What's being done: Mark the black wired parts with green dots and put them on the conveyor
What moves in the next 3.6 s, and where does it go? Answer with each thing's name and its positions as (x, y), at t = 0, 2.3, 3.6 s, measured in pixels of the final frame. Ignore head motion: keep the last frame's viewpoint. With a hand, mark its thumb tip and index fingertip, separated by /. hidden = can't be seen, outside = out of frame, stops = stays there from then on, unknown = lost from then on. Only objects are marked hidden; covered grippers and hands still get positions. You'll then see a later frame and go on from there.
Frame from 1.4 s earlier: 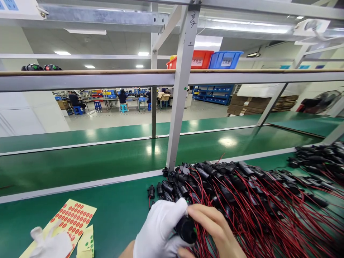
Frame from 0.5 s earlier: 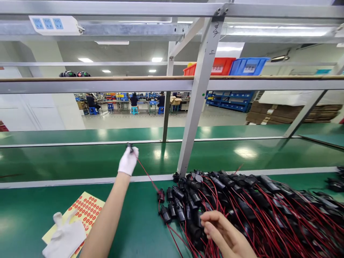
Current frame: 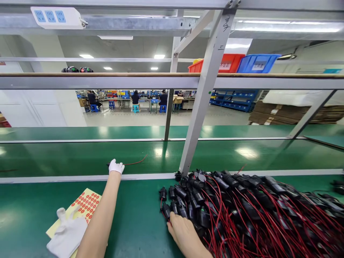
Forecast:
black wired part: (109, 165) (77, 166) (77, 166)
black wired part: (166, 211) (217, 245) (93, 166)
left hand: (119, 154)/(121, 154) outside/(209, 224) (128, 162)/(130, 162)
right hand: (171, 222)/(170, 224) outside/(208, 229) (156, 197)/(158, 194)

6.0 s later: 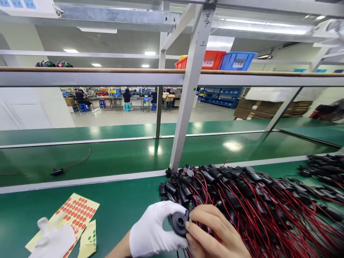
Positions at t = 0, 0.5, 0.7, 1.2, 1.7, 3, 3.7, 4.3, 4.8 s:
black wired part: (180, 223) (191, 227) (190, 221) (118, 155) hidden (73, 168) stops
black wired part: hidden hidden hidden (170, 208) (171, 211) (175, 194) (186, 219) (191, 221) (136, 156)
left hand: (193, 245)/(189, 219) (188, 233)/(193, 211) (195, 236)/(190, 221) (121, 148)/(126, 148) (114, 147)/(116, 147) (169, 189)/(183, 202) (200, 244)/(195, 213) (191, 228)/(192, 202) (138, 155)/(142, 156)
right hand: (194, 230)/(182, 229) (188, 235)/(192, 214) (195, 228)/(189, 211) (197, 210)/(198, 221) (174, 220)/(174, 215) (185, 211)/(180, 228) (201, 231)/(192, 227) (191, 227)/(193, 208) (198, 204)/(197, 213)

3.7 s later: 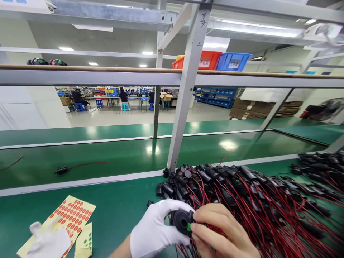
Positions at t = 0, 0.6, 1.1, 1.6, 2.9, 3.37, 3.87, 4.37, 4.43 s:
black wired part: (183, 221) (188, 223) (133, 157) hidden (55, 182) stops
black wired part: (150, 204) (150, 204) (150, 204) (151, 208) (178, 211) (185, 212) (124, 149) (111, 163) (109, 165)
left hand: (196, 245)/(192, 213) (188, 228)/(188, 202) (135, 156)/(139, 156) unknown
right hand: (198, 231)/(188, 229) (188, 228)/(189, 208) (195, 204)/(194, 213) (152, 208)/(157, 213) (192, 210)/(185, 206) (182, 215)/(185, 200) (191, 205)/(189, 215) (184, 228)/(179, 230) (183, 225)/(179, 229)

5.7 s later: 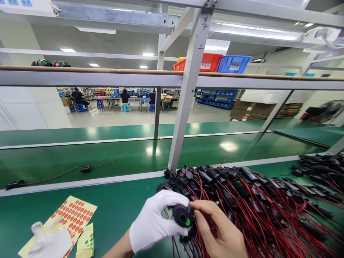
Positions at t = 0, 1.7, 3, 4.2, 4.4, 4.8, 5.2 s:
black wired part: (183, 215) (14, 175) stops
black wired part: hidden hidden (178, 187) (187, 208) (188, 204) (188, 196) (183, 199)
left hand: (193, 239)/(189, 207) (143, 163)/(147, 161) (184, 196)/(178, 193) (192, 226)/(195, 213) (193, 214)/(193, 210) (179, 188)/(198, 210) (193, 206)/(194, 204)
right hand: (197, 212)/(190, 207) (196, 175)/(200, 178) (199, 221)/(197, 193) (203, 216)/(195, 213) (198, 215)/(195, 205) (191, 205)/(191, 193) (192, 211)/(189, 191)

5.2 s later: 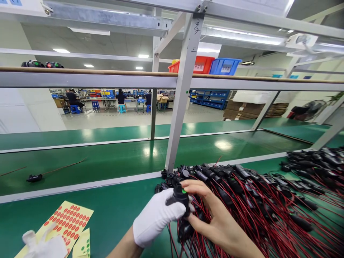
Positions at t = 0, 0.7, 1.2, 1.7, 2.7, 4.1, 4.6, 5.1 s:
black wired part: (180, 199) (194, 207) (112, 153) (27, 181) stops
black wired part: hidden hidden (158, 191) (159, 192) (165, 200) hidden (117, 163) (88, 172)
left hand: (189, 206)/(191, 204) (196, 217)/(190, 197) (116, 149)/(120, 149) (123, 160)/(126, 160) (166, 194)/(179, 193) (152, 174)/(155, 174) (121, 157)/(124, 158) (128, 161)/(132, 161)
right hand: (189, 211)/(185, 191) (192, 212)/(191, 200) (186, 201)/(187, 208) unknown

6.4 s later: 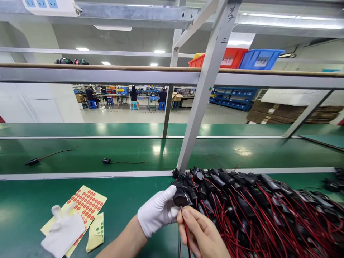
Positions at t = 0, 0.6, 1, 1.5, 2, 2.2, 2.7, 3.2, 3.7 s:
black wired part: (181, 196) (188, 209) (197, 216) (216, 219) (156, 155) (138, 151) (137, 157) stops
black wired part: hidden hidden (176, 191) (176, 191) (176, 191) (176, 191) (172, 190) (187, 181) (187, 188)
left hand: (175, 185)/(182, 200) (191, 219)/(192, 203) (195, 224)/(199, 213) (208, 232)/(201, 205) (152, 156)/(157, 157) (138, 146)/(141, 147) (145, 157)/(148, 158) (181, 184)/(183, 182) (179, 186)/(187, 186)
right hand: (182, 208)/(174, 224) (207, 219)/(201, 215) (200, 222)/(195, 222) (202, 221)/(204, 209) (205, 203)/(200, 207) (190, 201)/(191, 208) (170, 188)/(173, 184) (187, 190)/(183, 191) (197, 210)/(193, 212)

